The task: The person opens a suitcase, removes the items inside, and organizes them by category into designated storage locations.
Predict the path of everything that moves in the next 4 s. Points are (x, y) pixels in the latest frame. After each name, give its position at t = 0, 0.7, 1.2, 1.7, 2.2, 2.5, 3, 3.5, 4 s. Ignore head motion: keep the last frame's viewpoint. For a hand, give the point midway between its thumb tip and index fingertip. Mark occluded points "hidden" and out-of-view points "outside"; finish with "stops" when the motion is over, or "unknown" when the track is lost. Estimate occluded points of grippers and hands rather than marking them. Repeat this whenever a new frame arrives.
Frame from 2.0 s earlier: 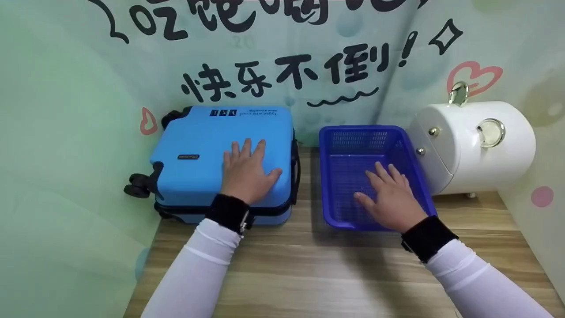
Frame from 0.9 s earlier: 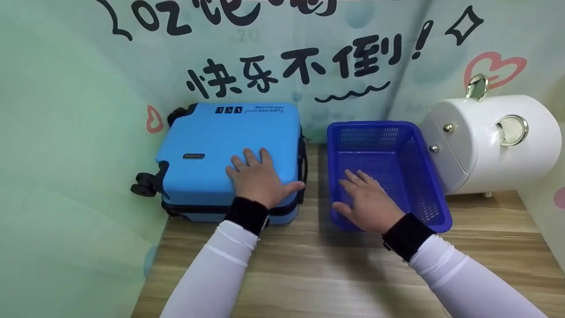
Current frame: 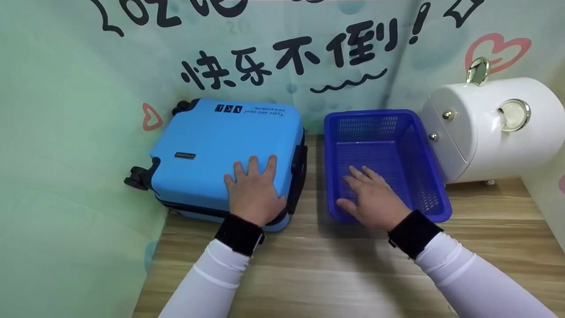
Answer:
light blue hard-shell suitcase: (229, 162) (227, 160) (224, 168) (217, 174) (216, 176) (214, 178) (216, 181) (215, 180) (229, 174)
left hand: (279, 169) (305, 149) (299, 169) (285, 190) (296, 146) (296, 159) (297, 176) (298, 173) (271, 183)
right hand: (341, 184) (348, 184) (347, 171) (328, 150) (325, 149) (320, 150) (301, 177) (300, 173) (316, 152)

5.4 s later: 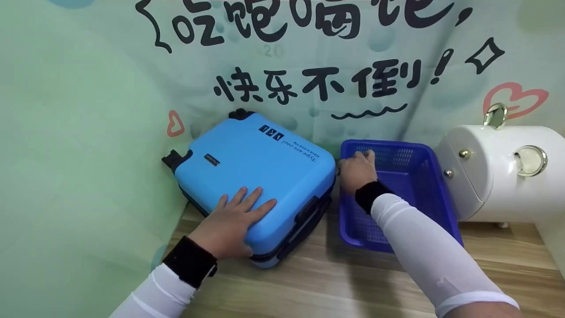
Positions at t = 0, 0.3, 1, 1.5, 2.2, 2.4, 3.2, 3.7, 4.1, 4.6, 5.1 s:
light blue hard-shell suitcase: (256, 182) (256, 182) (256, 182) (256, 183) (260, 180) (259, 179) (260, 173) (260, 170) stops
left hand: (266, 221) (279, 220) (282, 223) (283, 220) (277, 213) (277, 213) (292, 201) (299, 194) (305, 190) (307, 186) (307, 184)
right hand: (341, 167) (342, 172) (346, 179) (345, 181) (345, 173) (342, 175) (337, 179) (336, 180) (337, 173) (338, 174) (336, 178)

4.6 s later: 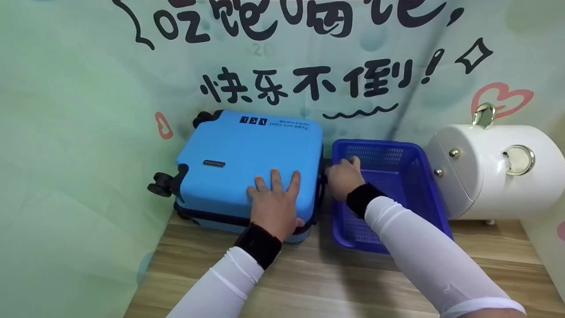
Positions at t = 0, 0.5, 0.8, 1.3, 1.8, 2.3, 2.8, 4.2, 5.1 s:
left hand: (301, 189) (301, 187) (261, 181) (237, 177) (237, 178) (240, 178) (241, 179) (245, 182) (213, 186)
right hand: (331, 176) (330, 180) (330, 180) (330, 180) (328, 183) (327, 186) (328, 185) (338, 188) (332, 189)

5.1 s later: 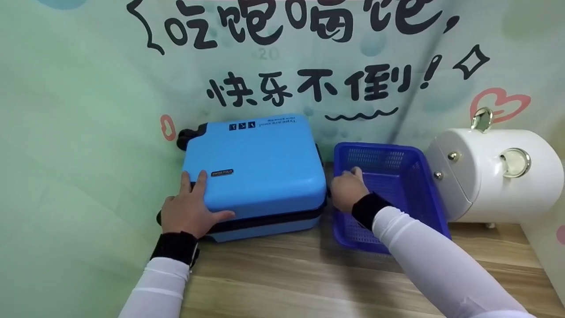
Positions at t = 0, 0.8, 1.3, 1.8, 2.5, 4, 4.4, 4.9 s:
light blue hard-shell suitcase: (253, 174) (259, 183) (258, 184) stops
left hand: (218, 185) (230, 200) (233, 202) (238, 204) (248, 204) (245, 209) (249, 210) (254, 210)

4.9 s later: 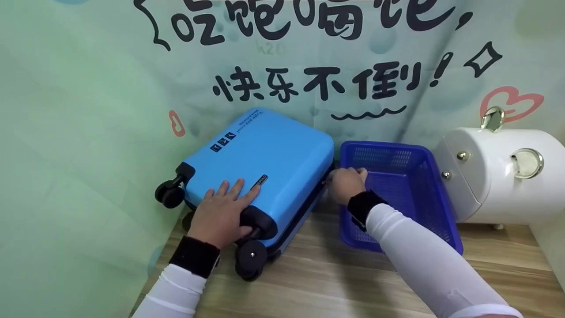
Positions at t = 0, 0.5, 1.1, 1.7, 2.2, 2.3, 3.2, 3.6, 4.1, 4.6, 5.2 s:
left hand: (255, 201) (261, 201) (266, 201) (272, 201) (273, 201) (274, 201) (284, 198) (290, 191) (291, 180) (252, 196) (233, 196)

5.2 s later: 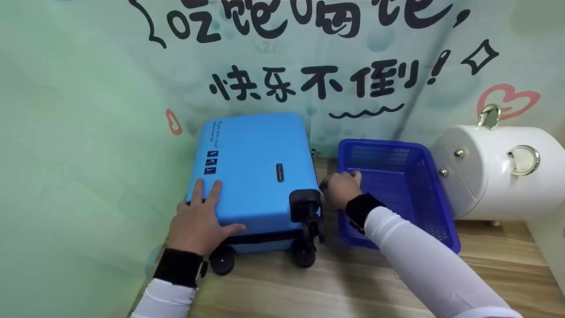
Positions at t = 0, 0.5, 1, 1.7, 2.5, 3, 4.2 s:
left hand: (231, 196) (231, 197) (230, 197) (231, 199) (234, 199) (234, 201) (214, 209)
right hand: (324, 186) (325, 187) (323, 189) (324, 192) (330, 197) (333, 191) (335, 190)

